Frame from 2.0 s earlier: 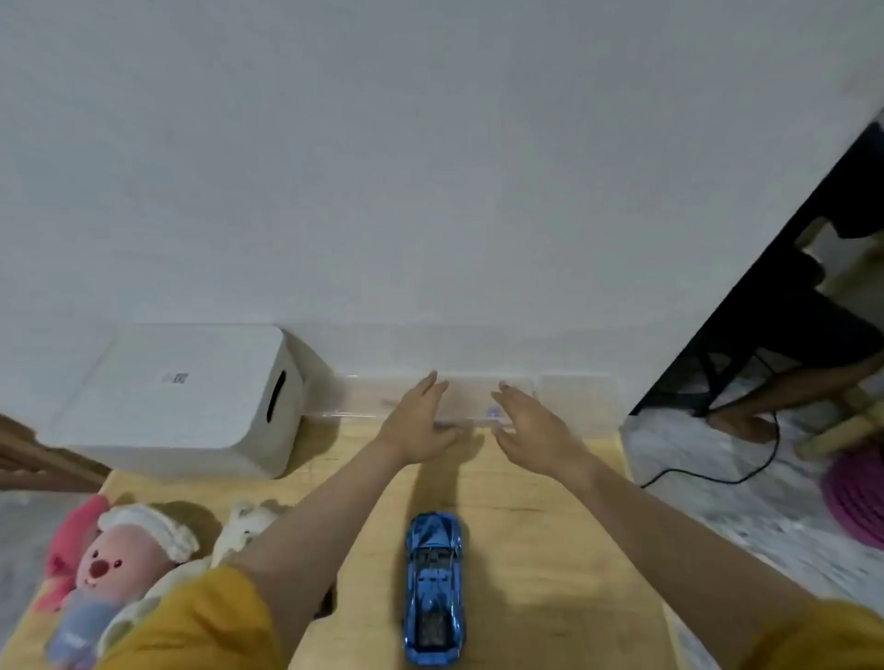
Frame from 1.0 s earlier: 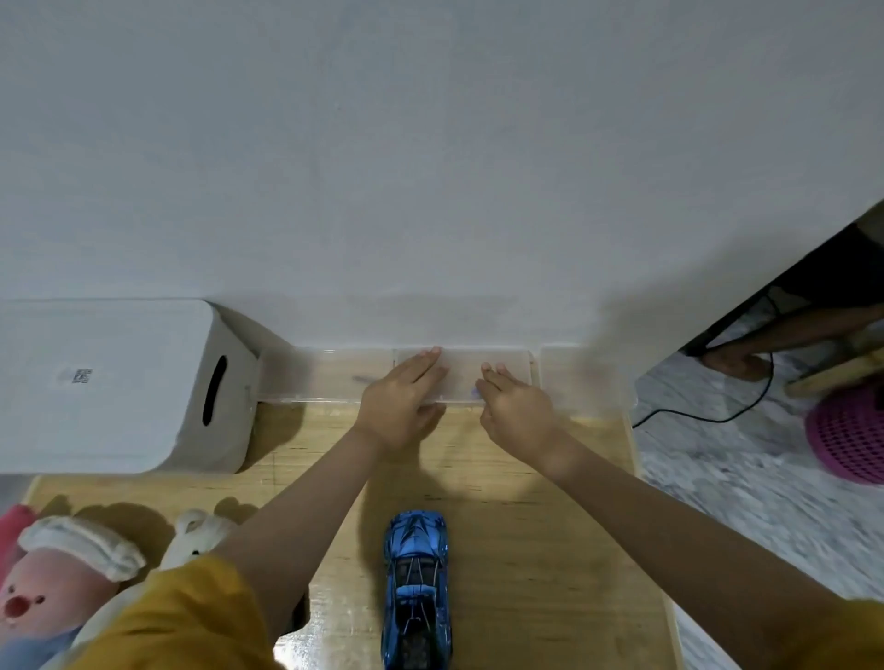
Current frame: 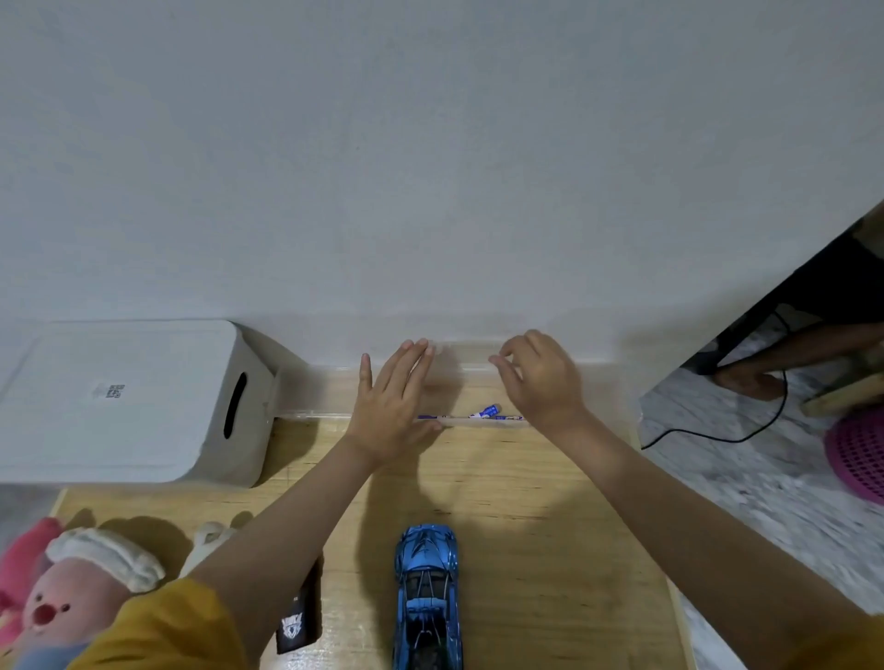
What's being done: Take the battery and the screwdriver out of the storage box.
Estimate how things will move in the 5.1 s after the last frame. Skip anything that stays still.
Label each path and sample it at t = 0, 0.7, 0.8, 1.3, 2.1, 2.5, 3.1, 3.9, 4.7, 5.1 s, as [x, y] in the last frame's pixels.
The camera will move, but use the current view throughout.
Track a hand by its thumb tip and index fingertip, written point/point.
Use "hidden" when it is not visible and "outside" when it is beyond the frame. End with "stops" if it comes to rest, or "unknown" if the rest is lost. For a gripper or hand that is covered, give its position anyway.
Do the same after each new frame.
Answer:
bunch of blue and white batteries: [486, 413] [474, 408] [473, 407] [460, 397] [509, 425] [513, 455] [501, 467] [512, 469] stops
clear plastic box lid: [472, 356] [468, 353] [468, 353] [468, 354] [468, 352] [470, 353] [472, 354] [471, 359] [472, 386] [470, 383]
left hand: [445, 421]/[423, 347] [448, 422]/[422, 346] [448, 421]/[423, 344] [445, 424]/[420, 344] [447, 419]/[420, 341] [446, 422]/[421, 339] [449, 418]/[419, 344] [446, 421]/[424, 348] [433, 436]/[437, 414] [432, 433]/[436, 417]
right hand: [499, 352]/[508, 358] [463, 401]/[484, 427] [458, 402]/[484, 423] [441, 416]/[454, 424] [503, 432]/[515, 441] [525, 463]/[515, 456] [515, 494]/[511, 459] [519, 378]/[519, 351] [519, 430]/[491, 405] [519, 440]/[493, 413]

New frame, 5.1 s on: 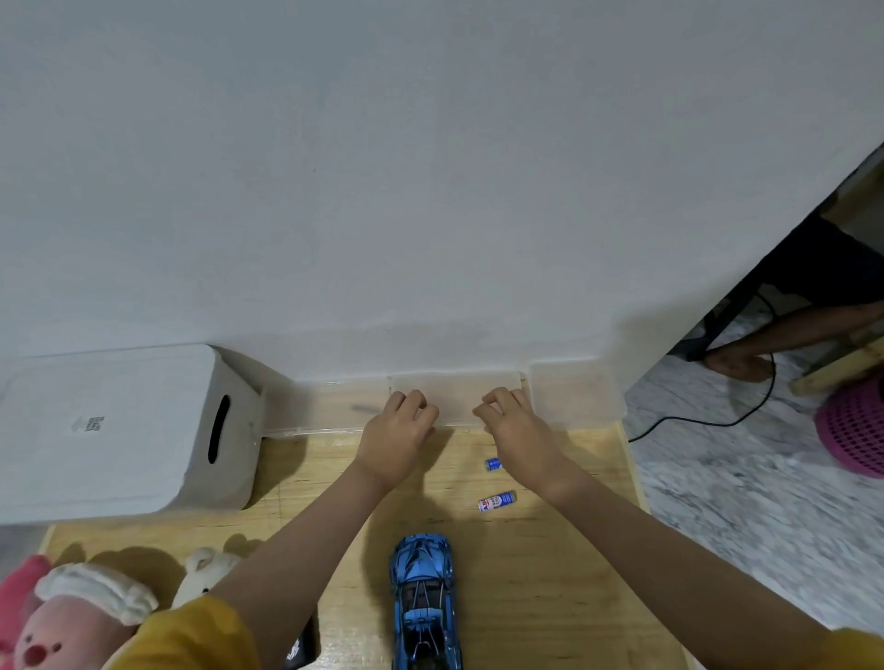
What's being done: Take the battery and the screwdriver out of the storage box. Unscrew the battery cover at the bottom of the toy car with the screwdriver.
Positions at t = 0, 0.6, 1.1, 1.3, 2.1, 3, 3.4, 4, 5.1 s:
blue toy car: [424, 605] [424, 605] [424, 605] [424, 605] [424, 605] [424, 605] [424, 605] [424, 605] [453, 627]
small black screwdriver: hidden hidden hidden hidden [333, 413] [356, 410] [347, 410] [414, 494] [519, 634]
clear plastic box lid: [326, 401] [326, 402] [320, 400] [322, 400] [315, 377] [323, 369] [324, 369] [325, 408] [325, 408]
left hand: [421, 441]/[423, 426] [318, 440]/[309, 392] [309, 434]/[311, 401] [316, 443]/[313, 408] [325, 413]/[293, 377] [318, 433]/[280, 360] [320, 436]/[278, 362] [351, 504]/[323, 444] [480, 652]/[429, 569]
right hand: [508, 442]/[480, 418] [361, 431]/[356, 396] [364, 446]/[346, 420] [366, 449]/[349, 422] [338, 386]/[356, 384] [374, 405]/[361, 404] [362, 409]/[349, 410] [413, 512]/[410, 492] [514, 638]/[515, 657]

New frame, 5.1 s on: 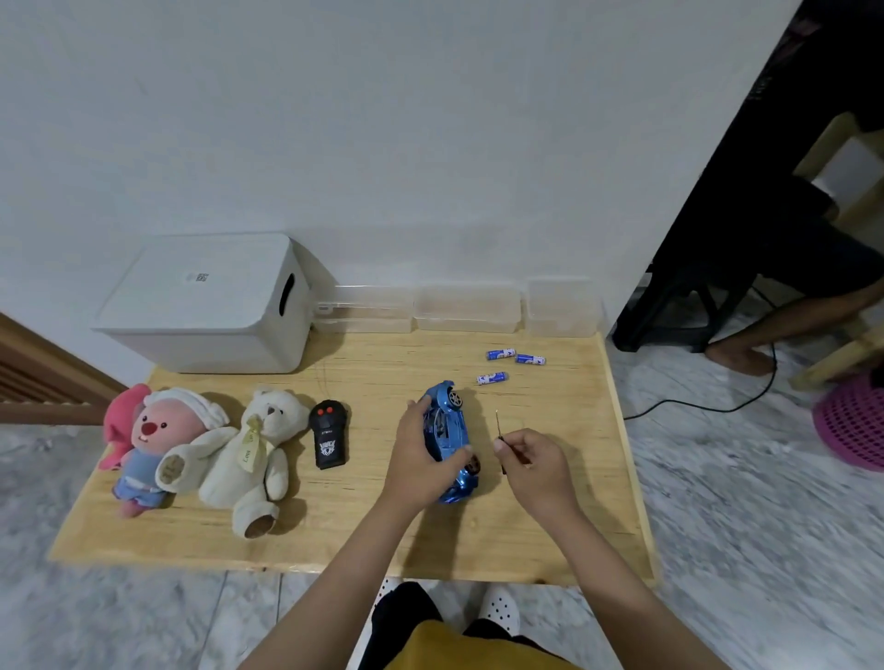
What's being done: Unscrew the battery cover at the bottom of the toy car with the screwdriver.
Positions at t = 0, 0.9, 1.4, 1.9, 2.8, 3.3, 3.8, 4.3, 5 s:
blue toy car: [450, 439] [466, 415] [460, 408] [461, 396] [472, 384] [473, 381] [480, 383] [488, 389] [485, 388]
small black screwdriver: [500, 439] [494, 416] [491, 403] [501, 377] [512, 359] [509, 356] [509, 332] stops
left hand: [469, 446]/[436, 394] [455, 427]/[459, 377] [470, 437]/[445, 383] [474, 419]/[439, 374] [491, 407]/[454, 360] [490, 404]/[455, 355] [494, 405]/[463, 356] [503, 411]/[472, 361] [498, 408]/[464, 359]
right hand: [495, 442]/[495, 450] [494, 417]/[494, 421] [491, 407]/[491, 408] [504, 383]/[507, 376] [519, 361]/[512, 351] [516, 357]/[507, 348] [510, 330]/[520, 297] [503, 327]/[510, 296] [504, 332]/[520, 311]

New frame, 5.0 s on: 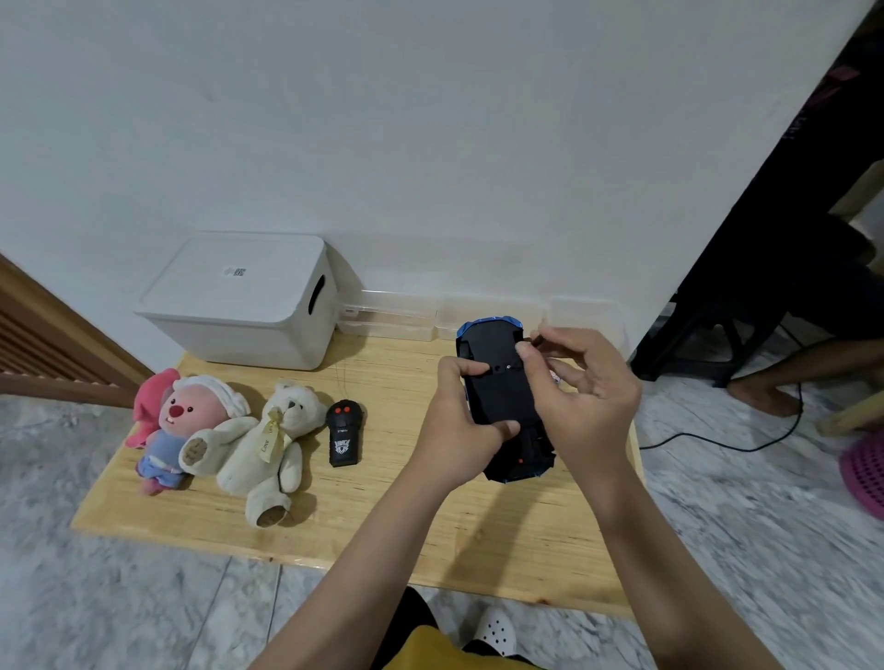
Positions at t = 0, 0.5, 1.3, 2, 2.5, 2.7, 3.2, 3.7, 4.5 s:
blue toy car: [503, 399] [501, 399] [508, 394] [504, 393] [502, 395] [499, 395] [492, 403] [488, 408] [471, 413]
small black screwdriver: [532, 345] [532, 345] [563, 353] [560, 356] [554, 357] [545, 353] [518, 336] [505, 340] [488, 359]
left hand: [516, 419]/[486, 369] [514, 419]/[484, 371] [521, 415]/[494, 364] [521, 416]/[489, 360] [518, 418]/[488, 362] [515, 417]/[483, 362] [505, 420]/[474, 369] [497, 428]/[471, 375] [480, 430]/[454, 384]
right hand: [528, 344]/[545, 325] [535, 348]/[544, 321] [569, 345]/[566, 342] [564, 347]/[561, 343] [556, 346]/[548, 347] [548, 343]/[538, 345] [516, 329]/[523, 298] [506, 337]/[521, 308] [498, 348]/[504, 324]

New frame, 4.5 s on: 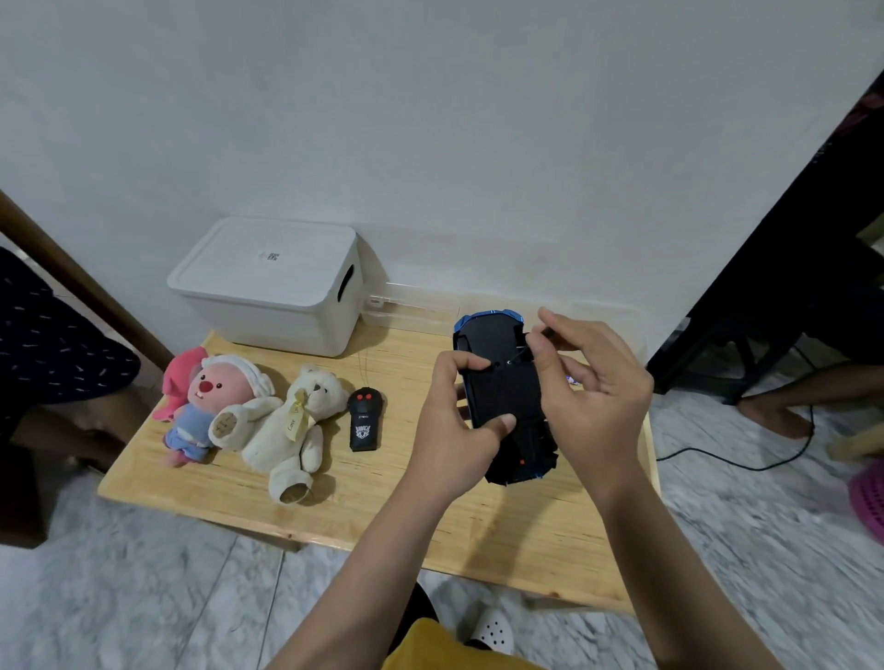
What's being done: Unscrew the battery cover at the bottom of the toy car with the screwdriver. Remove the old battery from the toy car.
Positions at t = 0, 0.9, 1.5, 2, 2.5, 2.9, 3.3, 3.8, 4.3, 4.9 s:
blue toy car: [504, 398] [512, 394] [493, 422] [494, 434] [504, 432] [506, 434] [509, 440] [493, 446] [496, 449] [519, 454]
small black screwdriver: [533, 341] [557, 342] [585, 433] [579, 466] hidden hidden hidden [574, 468] [574, 468] hidden
black battery cover: [504, 392] [504, 392] [504, 392] [504, 392] [504, 392] [521, 406] [542, 408] [591, 506] [586, 513] [586, 514]
left hand: [512, 415]/[490, 369] [517, 411]/[500, 358] [499, 439]/[478, 394] [498, 452]/[479, 406] [504, 450]/[496, 405] [507, 453]/[501, 406] [516, 459]/[502, 406] [510, 491]/[484, 416] [522, 501]/[479, 407] [537, 522]/[507, 413]
right hand: [538, 335]/[546, 311] [566, 337]/[575, 317] [580, 437]/[588, 437] [570, 462]/[570, 462] [546, 417]/[547, 406] [518, 430]/[521, 411] [546, 426]/[554, 412] [597, 509]/[602, 501] [592, 506]/[598, 499] [533, 443]/[534, 435]

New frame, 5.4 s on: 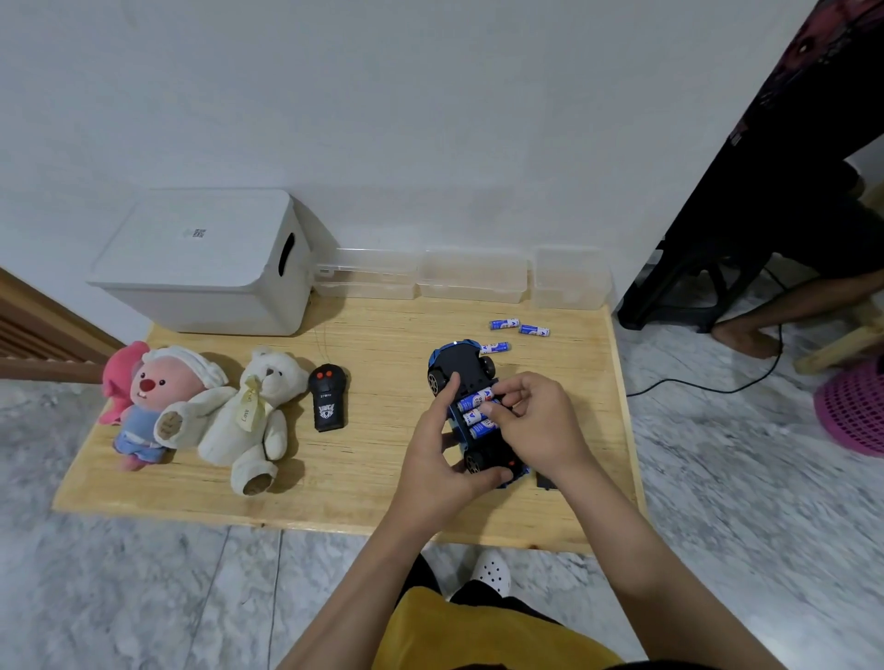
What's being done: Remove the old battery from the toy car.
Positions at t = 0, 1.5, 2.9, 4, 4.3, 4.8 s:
blue toy car: [477, 414] [452, 403] [479, 415] [488, 444] [485, 432] [463, 437]
blue and white battery: [483, 427] [512, 421] [507, 428] [506, 426] [506, 426] [562, 464]
blue and white battery: [475, 414] [462, 417] [501, 427] [497, 425] [496, 424] [551, 477]
blue and white battery: [475, 398] [475, 398] [467, 422] [484, 439] [472, 429] [545, 442]
left hand: [511, 479]/[463, 375] [492, 458]/[436, 365] [503, 470]/[469, 372] [484, 479]/[482, 404] [482, 474]/[474, 387] [467, 481]/[457, 399]
right hand: [483, 400]/[491, 389] [472, 402]/[485, 406] [479, 426]/[475, 407] [501, 456]/[477, 413] [480, 420]/[481, 409] [542, 408]/[525, 411]

